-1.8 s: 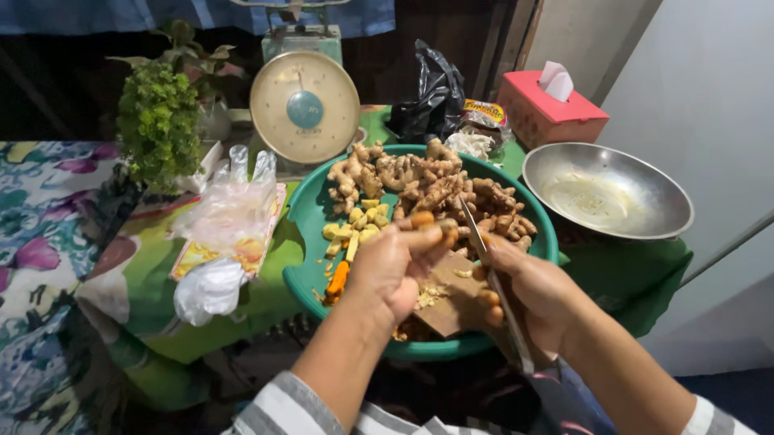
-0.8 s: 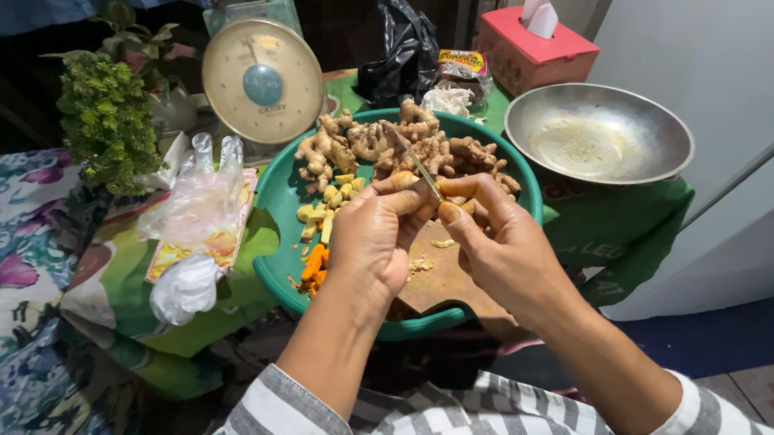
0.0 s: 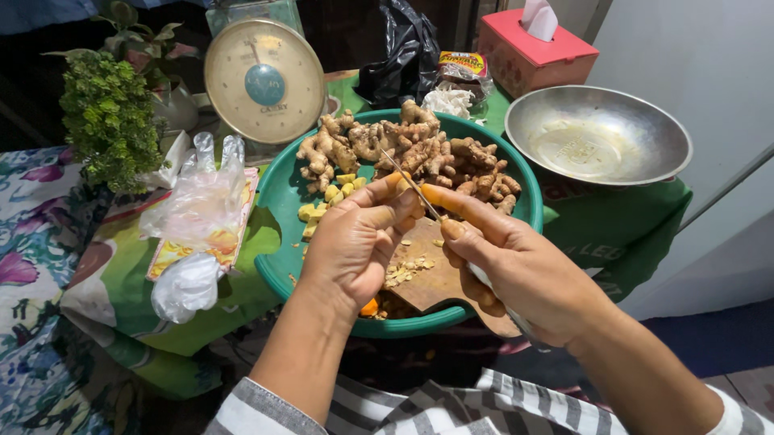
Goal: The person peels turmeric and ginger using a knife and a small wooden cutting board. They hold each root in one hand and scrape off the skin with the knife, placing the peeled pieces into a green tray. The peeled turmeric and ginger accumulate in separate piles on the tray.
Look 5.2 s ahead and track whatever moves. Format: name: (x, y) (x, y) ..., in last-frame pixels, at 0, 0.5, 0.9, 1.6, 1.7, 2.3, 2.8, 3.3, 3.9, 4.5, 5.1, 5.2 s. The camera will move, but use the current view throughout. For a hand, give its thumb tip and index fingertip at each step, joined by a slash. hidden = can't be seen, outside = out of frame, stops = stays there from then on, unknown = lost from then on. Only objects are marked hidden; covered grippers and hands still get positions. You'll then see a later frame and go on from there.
small metal kitchen knife: (457, 239) (458, 242) (445, 237) (487, 240) (488, 239) (442, 263) (449, 253) (444, 238) (472, 258) (446, 251) stops
small piece of ginger: (409, 197) (407, 198) (416, 205) (415, 210) (413, 209) (390, 201) (404, 205) (414, 215) (409, 217) (404, 209) (421, 221) (420, 222)
left hand: (403, 199)/(404, 179) (403, 197)/(403, 179) (414, 207)/(415, 191) (409, 212)/(412, 192) (412, 214)/(410, 193) (374, 202)/(382, 193) (387, 203)/(392, 185) (401, 208)/(407, 191) (399, 214)/(403, 197) (393, 211)/(388, 194) (410, 222)/(406, 208) (411, 221)/(409, 209)
right hand: (454, 234)/(427, 193) (450, 226)/(423, 198) (439, 231)/(423, 209) (478, 204)/(463, 212) (475, 203)/(458, 206) (438, 256)/(407, 206) (439, 250)/(416, 203) (445, 244)/(426, 207) (462, 221)/(446, 231) (441, 247)/(416, 207) (433, 232)/(413, 213) (437, 226)/(416, 212)

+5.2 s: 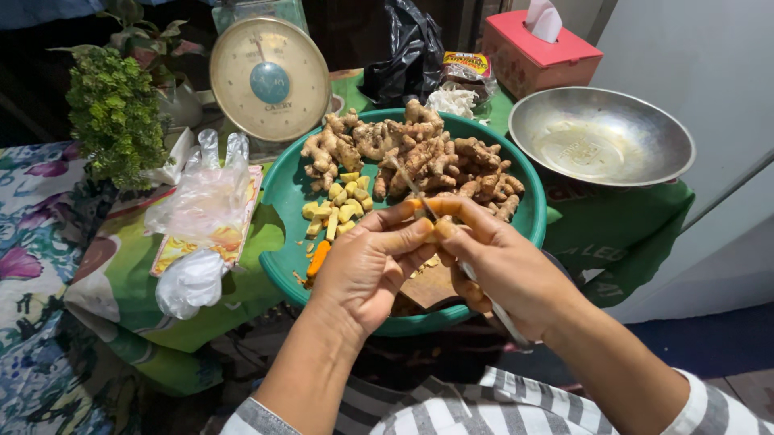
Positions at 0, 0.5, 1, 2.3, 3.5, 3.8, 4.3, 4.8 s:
small metal kitchen knife: (452, 248) (449, 257) (449, 252) (475, 262) (457, 254) (469, 251) (463, 252) (451, 251)
small piece of ginger: (426, 221) (404, 206) (407, 210) (415, 216) (429, 222) (432, 227) (413, 212) (413, 204)
left hand: (417, 221)/(415, 208) (392, 217)/(389, 190) (400, 214)/(396, 198) (409, 220)/(409, 202) (417, 224)/(418, 211) (429, 231)/(433, 215) (395, 209)/(401, 197) (406, 216)/(406, 196)
right hand: (443, 226)/(422, 211) (446, 246)/(423, 206) (436, 244)/(418, 215) (470, 223)/(443, 231) (446, 243)/(427, 213) (460, 230)/(438, 214) (459, 240)/(436, 204) (445, 245)/(426, 212)

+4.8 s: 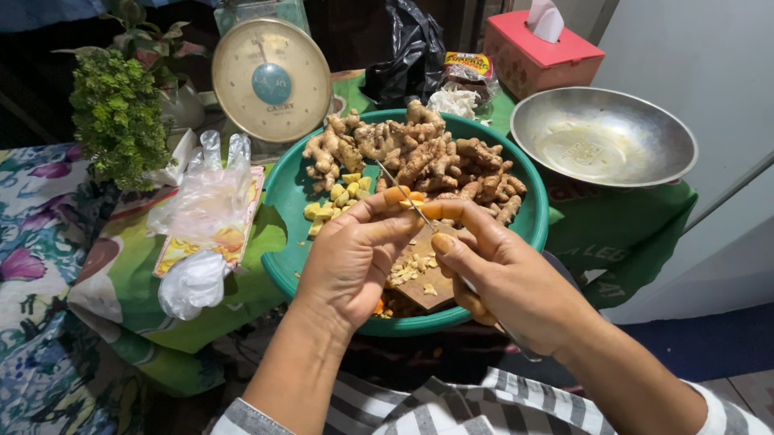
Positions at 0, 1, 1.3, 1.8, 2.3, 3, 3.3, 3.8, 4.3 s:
small metal kitchen knife: (450, 251) (485, 253) (478, 248) (452, 257) (446, 253) (451, 251) (444, 249) stops
left hand: (404, 217)/(404, 196) (391, 202)/(397, 198) (383, 194)/(395, 194) (396, 208)/(401, 201) (390, 195)/(404, 202) (392, 199)/(402, 201) (392, 207)/(397, 198) (393, 204)/(393, 203) (399, 206)/(398, 205)
right hand: (444, 245)/(424, 212) (482, 204)/(465, 229) (470, 221)/(458, 229) (447, 251)/(428, 204) (440, 249)/(424, 202) (445, 238)/(423, 212) (432, 247)/(418, 210) (436, 245)/(418, 215) (433, 244)/(417, 218)

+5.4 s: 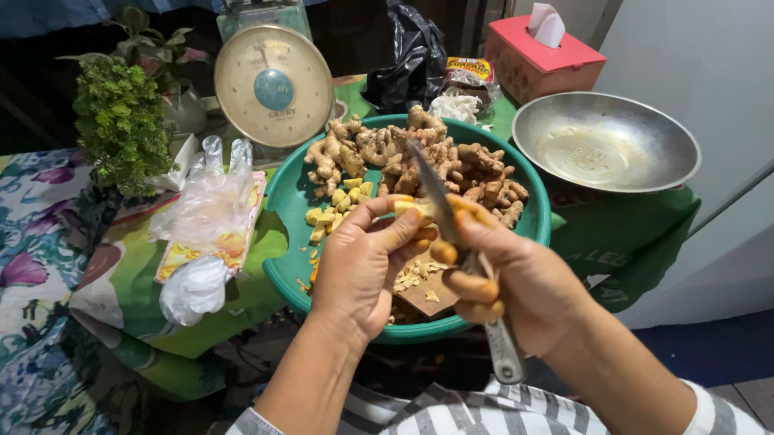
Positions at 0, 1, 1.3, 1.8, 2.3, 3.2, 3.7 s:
small metal kitchen knife: (466, 256) (449, 256) (444, 255) (459, 248) (467, 249) (451, 265) (447, 250)
small piece of ginger: (414, 209) (409, 219) (408, 210) (414, 222) (409, 212) (405, 218) (421, 231)
left hand: (409, 214)/(408, 203) (396, 223)/(388, 214) (404, 221)/(390, 215) (407, 220)/(395, 215) (394, 216)/(398, 210) (404, 227)/(405, 208) (413, 233)/(414, 212)
right hand: (465, 219)/(436, 206) (443, 249)/(427, 221) (438, 252)/(421, 213) (455, 228)/(438, 204) (464, 235)/(444, 205) (430, 260)/(420, 223) (439, 247)/(424, 225)

